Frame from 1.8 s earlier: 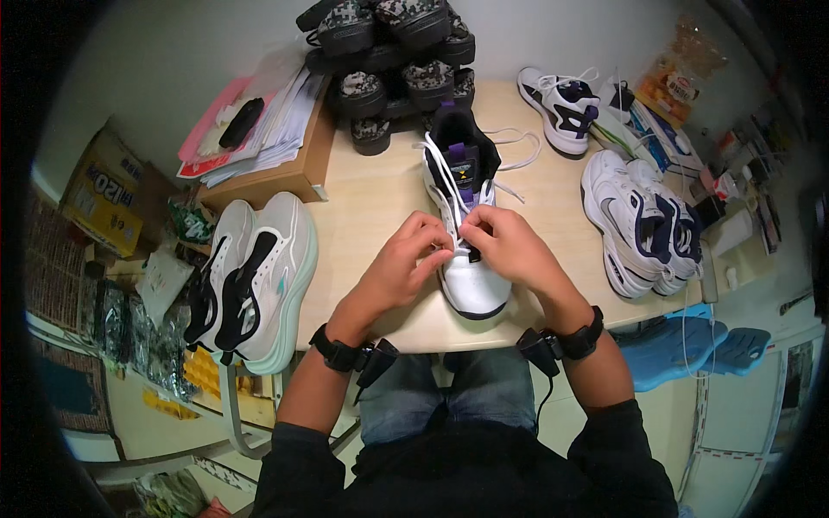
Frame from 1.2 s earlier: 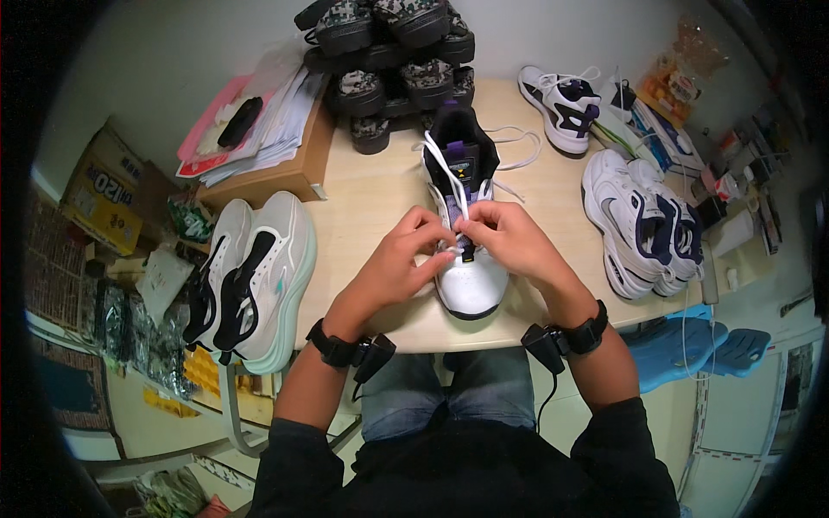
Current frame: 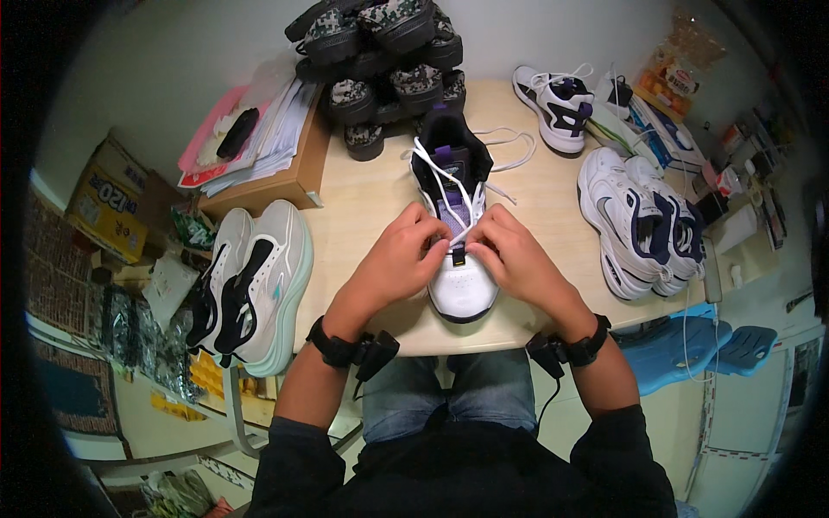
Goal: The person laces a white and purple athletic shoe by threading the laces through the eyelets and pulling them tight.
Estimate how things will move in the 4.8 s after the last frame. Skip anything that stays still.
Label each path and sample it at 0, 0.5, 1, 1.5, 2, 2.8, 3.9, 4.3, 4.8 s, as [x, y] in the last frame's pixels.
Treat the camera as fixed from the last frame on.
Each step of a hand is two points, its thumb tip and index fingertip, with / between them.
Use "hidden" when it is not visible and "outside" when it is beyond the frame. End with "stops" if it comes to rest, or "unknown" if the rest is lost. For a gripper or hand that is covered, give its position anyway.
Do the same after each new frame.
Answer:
white shoelace: [464, 215] [464, 215] [459, 215] [461, 217] [469, 209] [466, 270] [488, 246] [488, 244] [484, 237]
left hand: [446, 247]/[449, 235] [453, 238]/[447, 232] [445, 234]/[448, 221] [437, 252]/[448, 236] [471, 247]/[471, 221] [481, 318]/[483, 339] [474, 270]/[464, 205] [460, 230]/[455, 184] [466, 227]/[468, 217]
right hand: [473, 246]/[476, 240] [487, 232]/[476, 224] [458, 229]/[461, 223] [469, 225]/[474, 199] [504, 185]/[489, 141] [447, 216]/[421, 237] [535, 144]/[508, 153] [502, 160]/[481, 164] [499, 206]/[494, 202]

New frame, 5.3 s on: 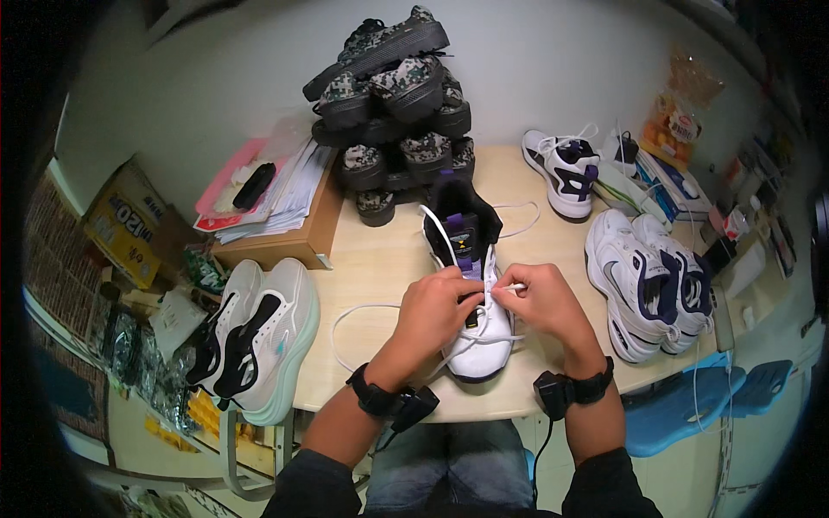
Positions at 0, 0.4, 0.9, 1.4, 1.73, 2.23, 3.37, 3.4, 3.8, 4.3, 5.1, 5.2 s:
white and purple athletic shoe: [470, 277] [465, 279] [465, 276] [457, 279] [459, 278] [456, 282] stops
white shoelace: [486, 311] [488, 308] [486, 297] [458, 288] [431, 284] [456, 296] [476, 294] [477, 294] [465, 284] [480, 288] [485, 292] [476, 290]
left hand: [477, 296]/[481, 281] [484, 294]/[482, 290] [472, 275]/[469, 271] [404, 228]/[409, 230] [270, 229]/[277, 224] [445, 291]/[431, 295] [464, 289]/[465, 274] [465, 288]/[465, 275] [427, 256]/[427, 259] [471, 294]/[475, 276] [473, 287]/[466, 281] [464, 282]/[461, 280]
right hand: [496, 292]/[500, 286] [496, 290]/[501, 284] [492, 274]/[484, 268] [495, 297]/[472, 274] [501, 294]/[474, 275] [501, 293]/[475, 279] [490, 291]/[482, 284] [490, 291]/[483, 284] [493, 295]/[484, 282] [493, 288]/[485, 271] [497, 270]/[487, 273] [489, 274]/[475, 276]

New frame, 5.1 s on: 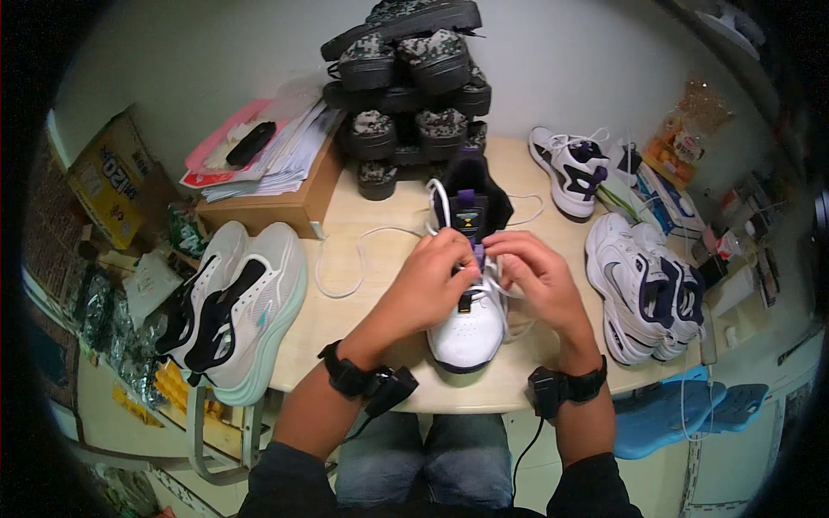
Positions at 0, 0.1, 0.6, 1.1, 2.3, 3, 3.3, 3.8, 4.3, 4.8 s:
white shoelace: [487, 277] [477, 274] [456, 258] [435, 251] [477, 290] [479, 286] [481, 280] [481, 286] [479, 289] [469, 276]
left hand: [473, 271]/[466, 264] [466, 264]/[462, 262] [395, 206]/[409, 217] [309, 185]/[325, 187] [463, 281]/[460, 274] [469, 275]/[468, 267] [469, 274]/[468, 267] [469, 277]/[464, 270] [473, 276]/[465, 269] [468, 267]/[459, 263]
right hand: [503, 254]/[491, 257] [494, 258]/[478, 260] [502, 281]/[478, 261] [511, 286]/[479, 262] [501, 306]/[494, 293] [499, 284]/[491, 281] [502, 273]/[491, 251] [496, 283]/[489, 273] [500, 294]/[495, 287] [485, 268]/[481, 266]

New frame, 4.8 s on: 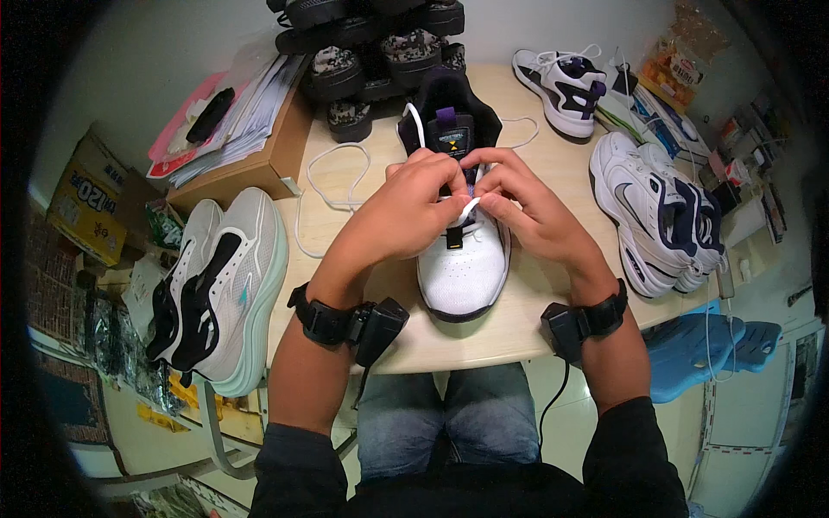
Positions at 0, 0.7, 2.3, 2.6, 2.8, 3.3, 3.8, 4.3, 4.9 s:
white shoelace: [468, 210] [445, 199] [388, 204] [474, 189] [505, 189] [443, 188] [448, 175] [413, 158] [411, 184]
left hand: [465, 199]/[454, 197] [420, 169]/[408, 176] [276, 111]/[289, 104] [272, 112]/[284, 107] [329, 117]/[341, 119] [435, 162]/[430, 167] [436, 164]/[432, 172] [293, 91]/[320, 81] [321, 113]/[332, 138]
right hand: [484, 198]/[480, 196] [485, 214]/[473, 193] [361, 265]/[348, 244] [535, 94]/[503, 70] [651, 119]/[639, 94] [458, 188]/[467, 181] [456, 187]/[453, 182] [458, 196]/[467, 192] [464, 197]/[457, 197]

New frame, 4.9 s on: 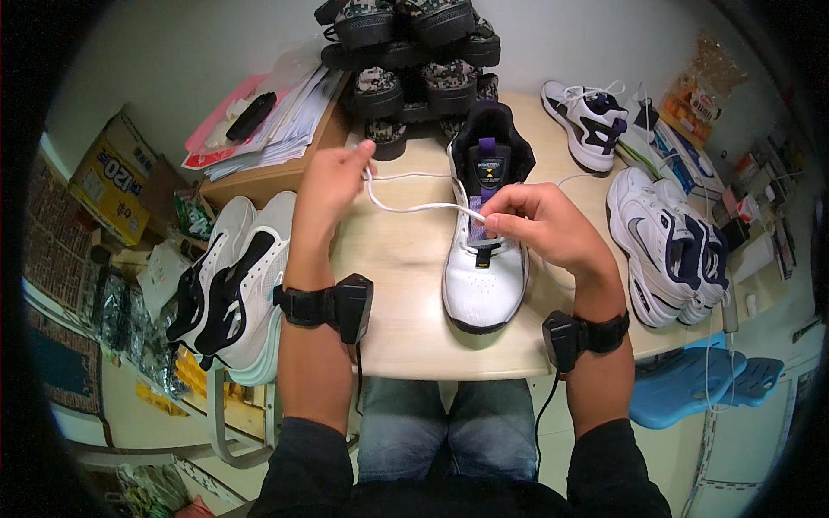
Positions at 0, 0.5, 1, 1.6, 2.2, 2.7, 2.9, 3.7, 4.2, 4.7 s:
white shoelace: [440, 206] [450, 201] [471, 225] [462, 232] [462, 224] [454, 203] [449, 209] [342, 260] [409, 288] [441, 217]
left hand: [361, 130]/[369, 154] [414, 172]/[395, 199] [451, 215]/[443, 219] [444, 222]/[434, 232] [434, 213]/[431, 228] [389, 179]/[389, 199] [391, 175]/[389, 194] [233, 121]/[271, 103] [355, 146]/[391, 139] [361, 180]/[388, 157]
right hand: [488, 222]/[482, 221] [484, 211]/[481, 214] [497, 182]/[478, 191] [481, 229]/[475, 226] [484, 213]/[490, 235] [515, 211]/[513, 228] [500, 230]/[495, 245] [459, 247]/[439, 248] [432, 245]/[427, 239] [496, 189]/[472, 210]

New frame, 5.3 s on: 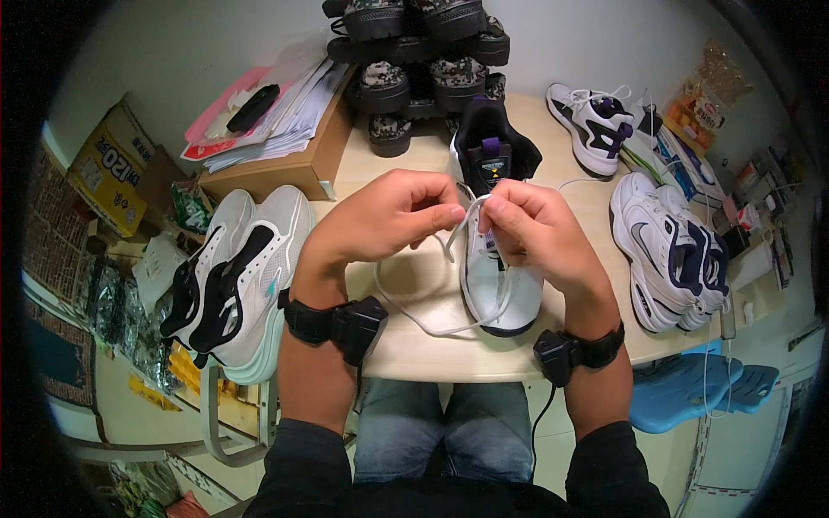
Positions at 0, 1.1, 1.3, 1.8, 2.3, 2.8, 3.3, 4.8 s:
white shoelace: [465, 219] [476, 219] [478, 238] [473, 240] [475, 246] [478, 243] [478, 240] [483, 224]
left hand: [463, 214]/[443, 225] [460, 216]/[452, 225] [461, 231]/[450, 239] [446, 230]/[443, 236] [458, 239]/[448, 245] [459, 233]/[447, 239] [484, 225]/[462, 244] [465, 217]/[452, 234]
right hand: [489, 196]/[486, 228] [494, 205]/[486, 198] [496, 208]/[488, 206] [496, 226]/[484, 216] [495, 222]/[481, 215] [493, 222]/[482, 216] [497, 219]/[500, 205] [525, 188]/[525, 185]

